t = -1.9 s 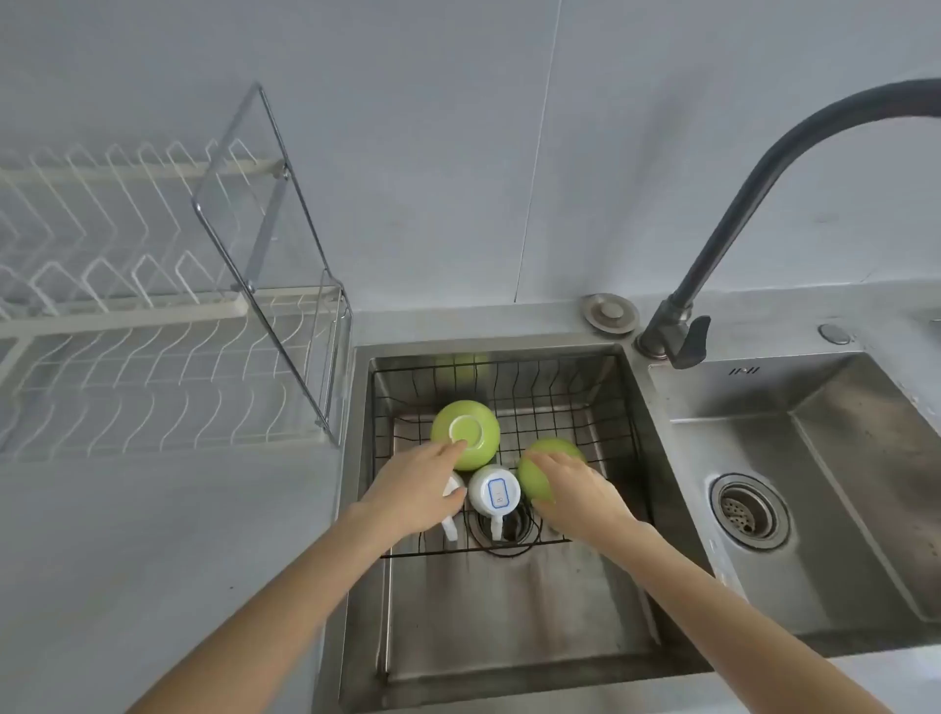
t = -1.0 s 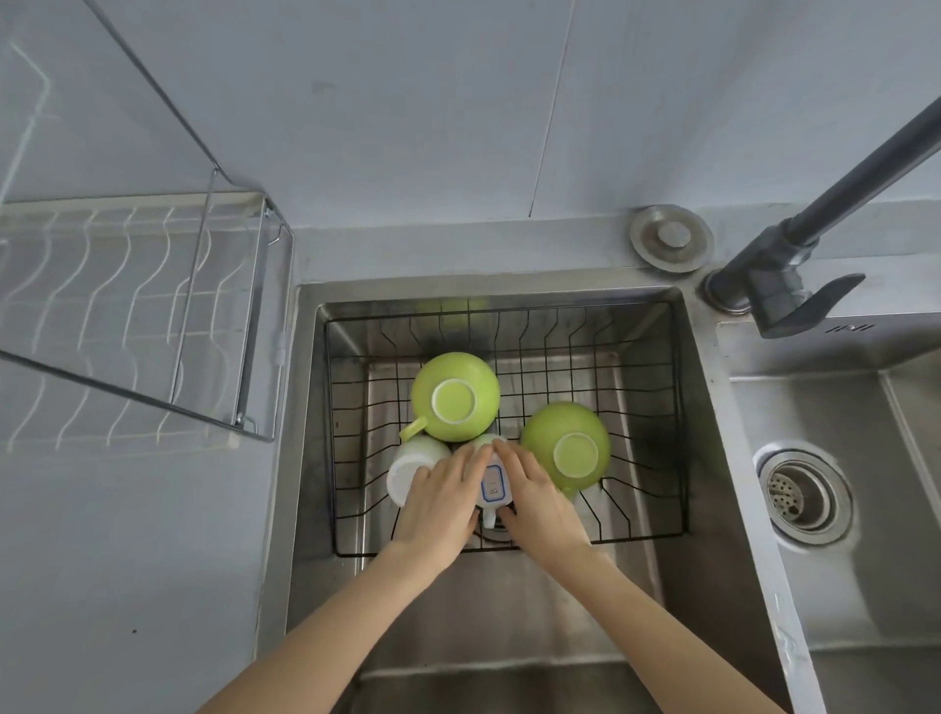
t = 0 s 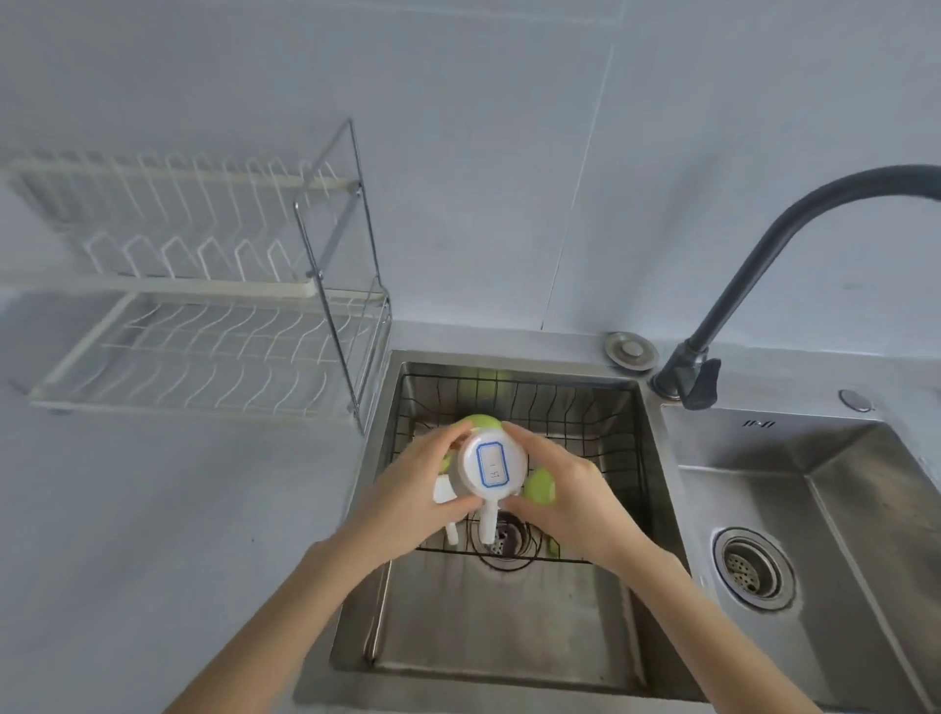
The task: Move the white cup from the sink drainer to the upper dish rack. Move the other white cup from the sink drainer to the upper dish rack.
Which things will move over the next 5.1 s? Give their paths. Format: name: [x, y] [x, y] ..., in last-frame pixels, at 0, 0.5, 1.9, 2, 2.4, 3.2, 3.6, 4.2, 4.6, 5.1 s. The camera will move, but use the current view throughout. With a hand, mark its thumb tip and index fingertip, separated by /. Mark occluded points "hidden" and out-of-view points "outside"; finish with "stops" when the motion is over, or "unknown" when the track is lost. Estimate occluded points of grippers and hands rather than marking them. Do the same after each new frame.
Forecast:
white mug with blue label: [490, 465] [324, 427] [248, 211] [254, 219] [260, 229] [272, 237] stops
left hand: [486, 495]/[480, 417] [304, 449]/[308, 366] [234, 206]/[243, 170] [241, 219]/[249, 187] [242, 223]/[254, 184] [299, 164]/[306, 72] [432, 247]/[436, 165] [460, 405]/[463, 346] [439, 484]/[452, 435] [434, 505]/[448, 464]
right hand: [497, 500]/[496, 420] [350, 441]/[353, 346] [248, 205]/[270, 179] [256, 216]/[277, 189] [260, 219]/[278, 181] [359, 213]/[372, 111] [474, 309]/[488, 224] [493, 424]/[496, 364] [484, 480]/[479, 432] [468, 508]/[458, 470]

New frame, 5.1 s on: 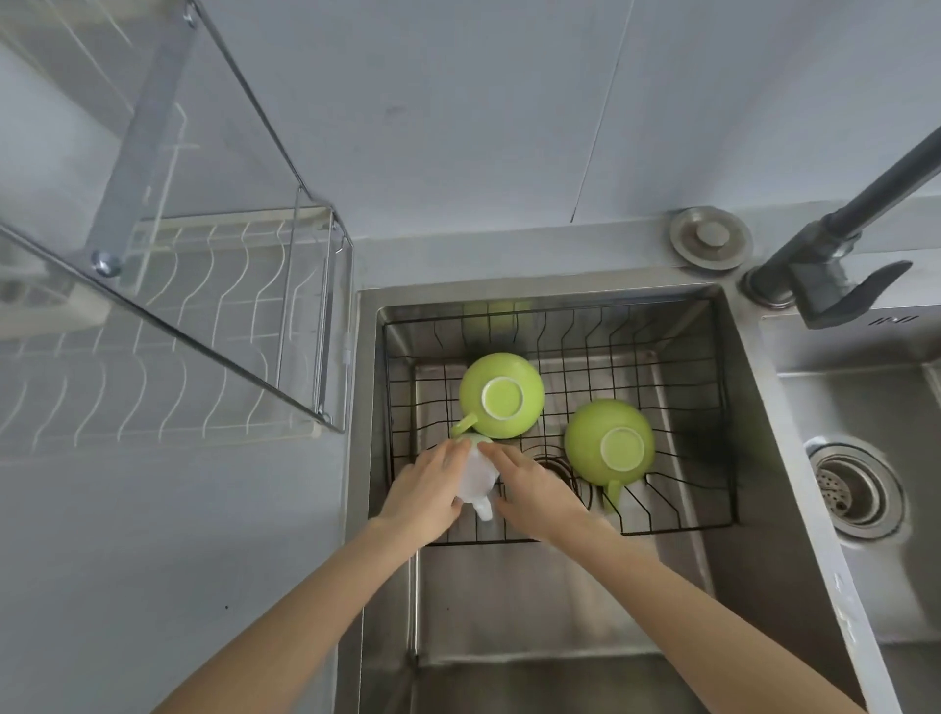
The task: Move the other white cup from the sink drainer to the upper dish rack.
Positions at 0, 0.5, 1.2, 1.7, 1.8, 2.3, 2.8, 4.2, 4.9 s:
plain white mug: [470, 470] [473, 472] [485, 474] [411, 548] [334, 571] outside hidden outside outside
left hand: [458, 490]/[467, 432] [467, 486]/[474, 427] [485, 530]/[481, 427] outside/[365, 511] outside/[228, 598] unknown
right hand: [502, 489]/[481, 438] [489, 489]/[483, 439] [499, 527]/[501, 434] [391, 677]/[398, 498] outside/[320, 517] unknown

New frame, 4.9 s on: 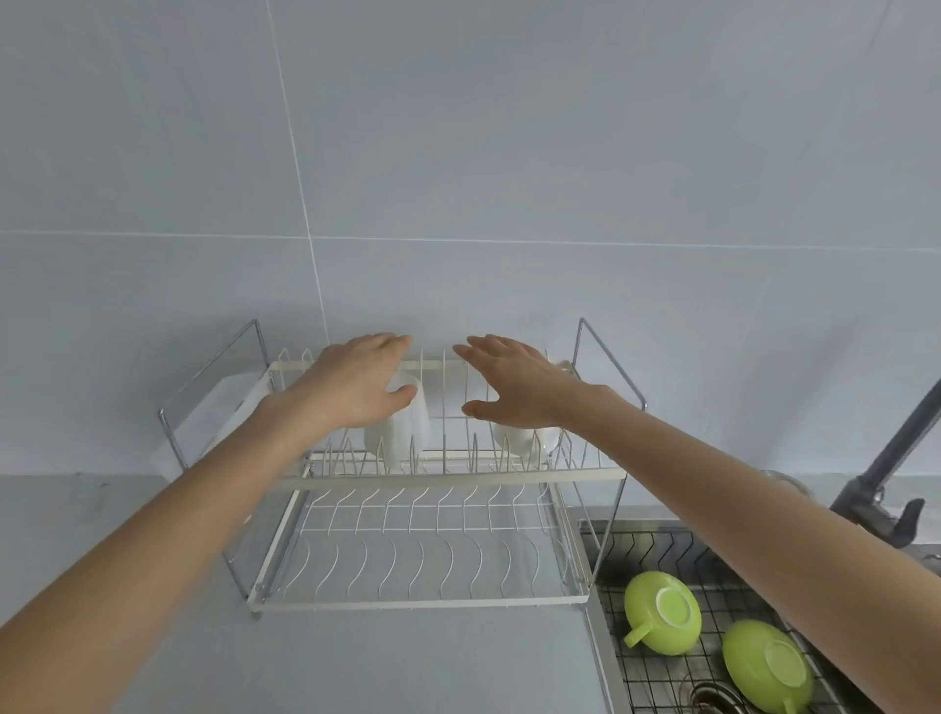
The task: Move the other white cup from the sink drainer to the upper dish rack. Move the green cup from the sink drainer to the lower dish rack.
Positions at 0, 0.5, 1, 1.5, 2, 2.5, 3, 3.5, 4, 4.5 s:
round green cup: [767, 667] [767, 667] [767, 667] [767, 667] [767, 667] [761, 658] [772, 655] [808, 646] [781, 661] [617, 662]
left hand: [419, 380]/[414, 331] [663, 390]/[650, 313] [804, 468]/[780, 397] [820, 563]/[782, 501] [789, 629]/[745, 585] [775, 664]/[729, 638] [782, 657]/[740, 634] [829, 684]/[764, 610] outside/[726, 616] outside/[573, 627]
right hand: [466, 401]/[458, 334] [706, 417]/[699, 339] [850, 482]/[827, 407] [844, 567]/[815, 506] [807, 633]/[791, 598] [785, 653]/[777, 622] [792, 641]/[788, 616] [831, 624]/[824, 593] [804, 707]/[801, 599] outside/[645, 594]

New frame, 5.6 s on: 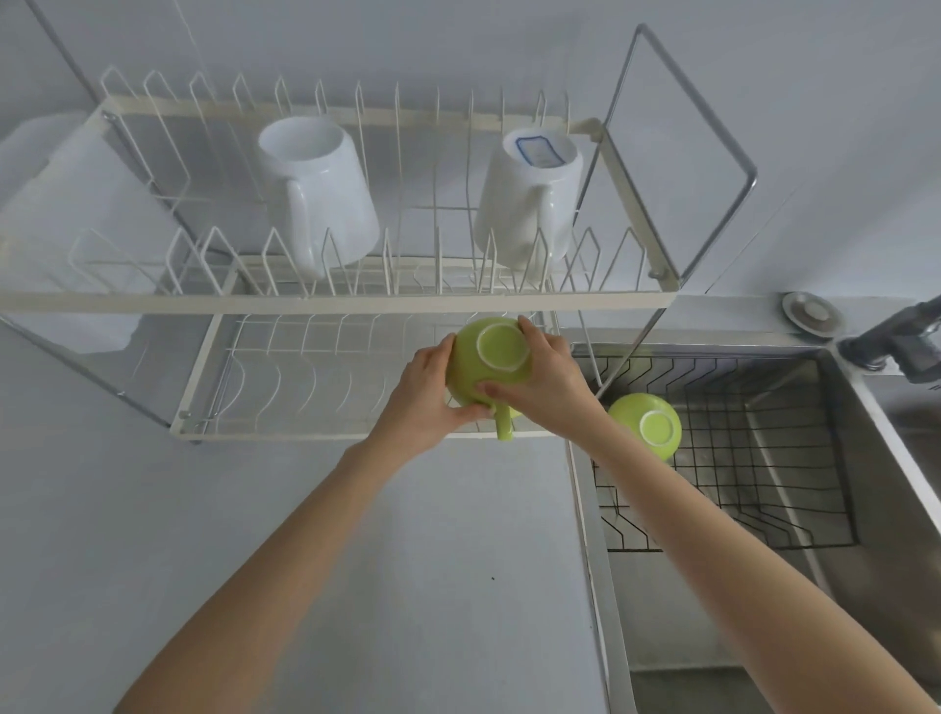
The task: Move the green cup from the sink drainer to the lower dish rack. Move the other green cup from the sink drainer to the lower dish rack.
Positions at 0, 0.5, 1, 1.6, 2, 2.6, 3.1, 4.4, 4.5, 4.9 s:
round green cup: [644, 427] [644, 427] [644, 427] [644, 427] [644, 427] [644, 427] [647, 427] [719, 476] [731, 482] [731, 513]
left hand: [495, 409]/[457, 330] [492, 406]/[455, 332] [473, 419]/[447, 349] [580, 516]/[566, 455] [685, 497]/[664, 442] [681, 445]/[655, 413] [649, 418]/[622, 395] [709, 505]/[685, 443] [722, 523]/[698, 449] [717, 576]/[677, 480]
right hand: [478, 383]/[520, 310] [477, 382]/[519, 315] [500, 414]/[529, 345] [626, 519]/[638, 450] [722, 505]/[724, 446] [726, 468]/[722, 437] [670, 441]/[673, 433] [746, 450]/[738, 438] [758, 456]/[753, 435] [730, 538]/[765, 448]

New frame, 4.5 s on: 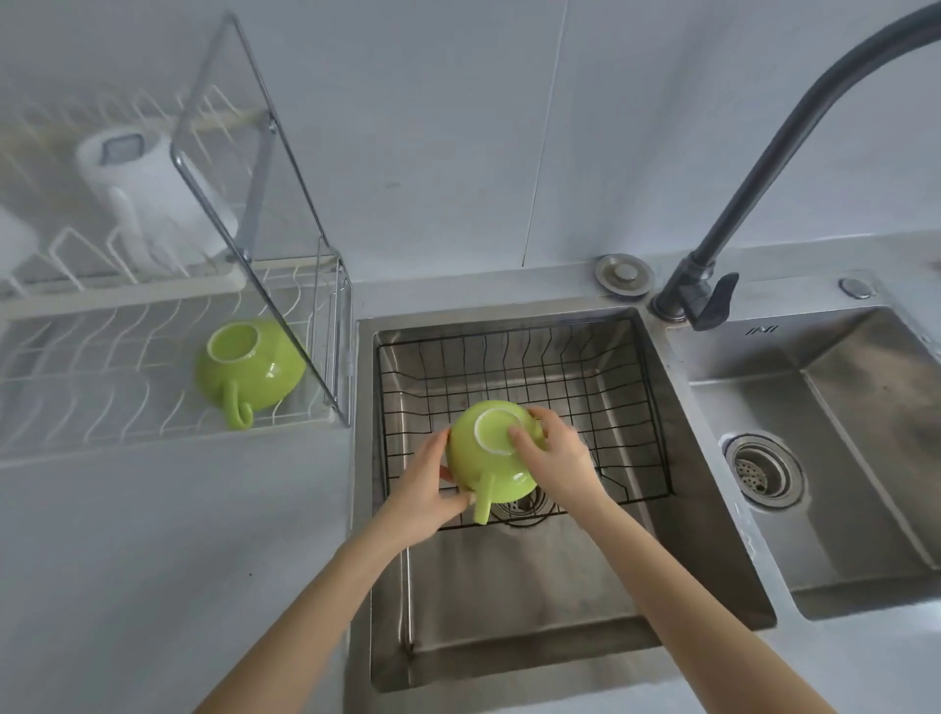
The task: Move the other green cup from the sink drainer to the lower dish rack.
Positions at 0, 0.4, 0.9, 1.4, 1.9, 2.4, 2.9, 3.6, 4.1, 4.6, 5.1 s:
round green cup: [496, 450] [441, 482] [276, 522] [87, 474] [67, 387] [77, 381] [62, 386] [24, 408] [73, 389] [130, 375] [131, 380]
left hand: [479, 492]/[466, 422] [431, 545]/[399, 456] [274, 585]/[231, 496] [96, 532]/[51, 444] [75, 434]/[44, 365] [82, 427]/[57, 365] [59, 427]/[33, 360] [21, 456]/[7, 376] [94, 431]/[63, 348] [145, 406]/[130, 341] [146, 417]/[129, 350]
right hand: [509, 421]/[526, 401] [414, 507]/[478, 414] [230, 571]/[310, 442] [46, 516]/[138, 392] [16, 410]/[103, 326] [37, 404]/[112, 332] [38, 411]/[106, 331] [113, 454]/[145, 365] [190, 422]/[202, 338] [221, 398]/[214, 330] [211, 412]/[213, 338]

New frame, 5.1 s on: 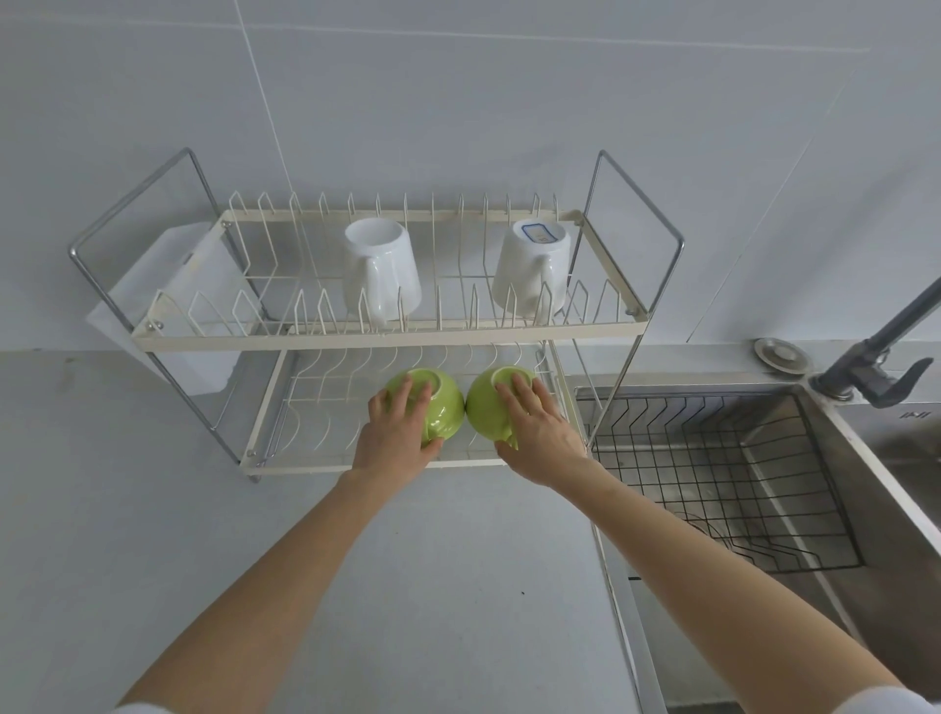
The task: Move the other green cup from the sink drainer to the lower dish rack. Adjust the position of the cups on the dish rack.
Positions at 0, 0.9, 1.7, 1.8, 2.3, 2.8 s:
plain white mug: [381, 269] [381, 269] [389, 271] [390, 271] [455, 265] [457, 270]
left hand: [440, 437]/[426, 380] [442, 420]/[431, 363] [404, 260]/[371, 203] [407, 254]/[378, 206] [482, 250]/[453, 205] [485, 254]/[457, 205]
right hand: [496, 437]/[498, 376] [532, 441]/[526, 377] [530, 259]/[535, 199] [527, 256]/[532, 207] [522, 254]/[531, 213] [526, 260]/[531, 216]

